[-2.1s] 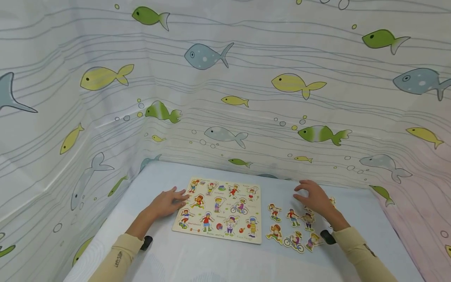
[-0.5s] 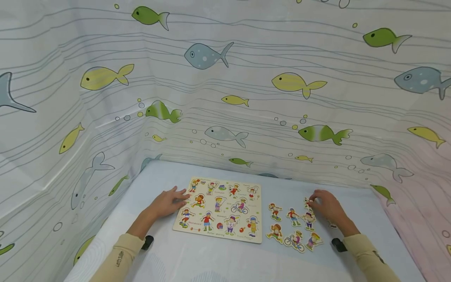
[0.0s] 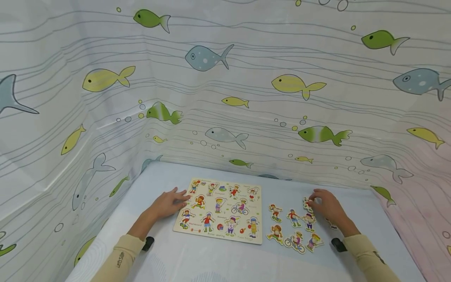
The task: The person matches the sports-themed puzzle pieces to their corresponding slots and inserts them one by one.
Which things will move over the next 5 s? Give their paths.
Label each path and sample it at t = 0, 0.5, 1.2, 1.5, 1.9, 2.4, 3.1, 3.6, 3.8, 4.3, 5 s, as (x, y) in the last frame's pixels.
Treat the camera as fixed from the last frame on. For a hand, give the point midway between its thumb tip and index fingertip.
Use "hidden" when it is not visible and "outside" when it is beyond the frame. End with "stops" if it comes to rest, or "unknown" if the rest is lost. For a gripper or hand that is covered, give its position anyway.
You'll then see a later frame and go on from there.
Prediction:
red-shirted soccer player puzzle piece: (308, 204) (302, 202) (289, 198) (282, 196) (274, 196) (265, 196) (251, 195) (244, 193) (241, 193) (236, 191) (234, 191)
right hand: (306, 204) (300, 201) (286, 197) (279, 195) (270, 195) (261, 195) (247, 193) (240, 190) (238, 189) (231, 189) (229, 190)

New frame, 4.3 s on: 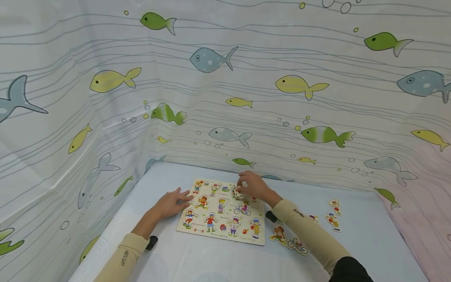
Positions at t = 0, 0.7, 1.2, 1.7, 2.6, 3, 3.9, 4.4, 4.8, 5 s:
right hand: (234, 190) (232, 191) (231, 192) (232, 193) (240, 191) (244, 192) (263, 192) (281, 193) (292, 196) (298, 197)

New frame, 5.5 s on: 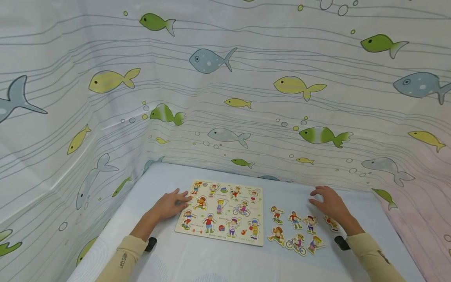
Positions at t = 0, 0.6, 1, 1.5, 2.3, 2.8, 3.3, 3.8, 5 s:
small red-shirted athlete puzzle piece: (333, 206) (333, 206) (334, 205) (333, 207) (332, 207) (328, 204) (326, 202) (318, 201) (287, 196)
right hand: (308, 200) (321, 205) (327, 207) (330, 209) (332, 209) (329, 206) (324, 204) (314, 202) (283, 196)

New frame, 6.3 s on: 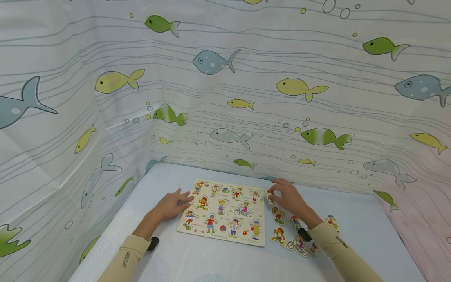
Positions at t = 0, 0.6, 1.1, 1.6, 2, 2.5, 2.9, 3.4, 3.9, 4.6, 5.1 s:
small red-shirted athlete puzzle piece: (270, 196) (264, 197) (259, 195) stops
right hand: (265, 197) (259, 196) (254, 196) (251, 195) (252, 196) (251, 197) (251, 197) (254, 196) (259, 199) (265, 205) (269, 209)

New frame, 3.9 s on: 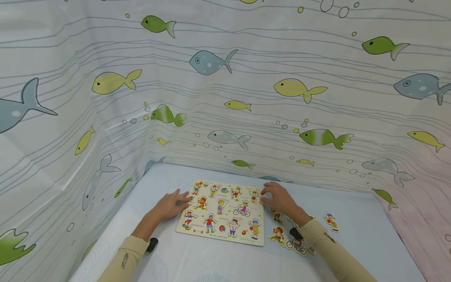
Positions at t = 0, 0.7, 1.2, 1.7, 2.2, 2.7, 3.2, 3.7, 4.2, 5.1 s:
skateboarder puzzle piece: (277, 215) (277, 215) (277, 215) (277, 214) (277, 214) (276, 214) (276, 213) (272, 213) (258, 216) (226, 224)
right hand: (258, 199) (264, 206) (267, 210) (272, 214) (272, 215) (273, 214) (273, 213) (269, 214) (254, 217) (219, 221)

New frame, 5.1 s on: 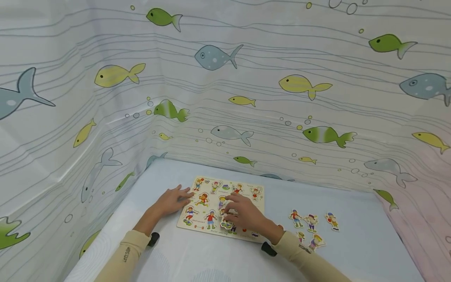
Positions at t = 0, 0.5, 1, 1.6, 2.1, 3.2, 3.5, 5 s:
skateboarder puzzle piece: (227, 221) (212, 220) (199, 218) (191, 217) stops
right hand: (221, 218) (206, 217) (193, 216) (186, 215) (184, 215) (184, 215) (185, 215) (223, 207)

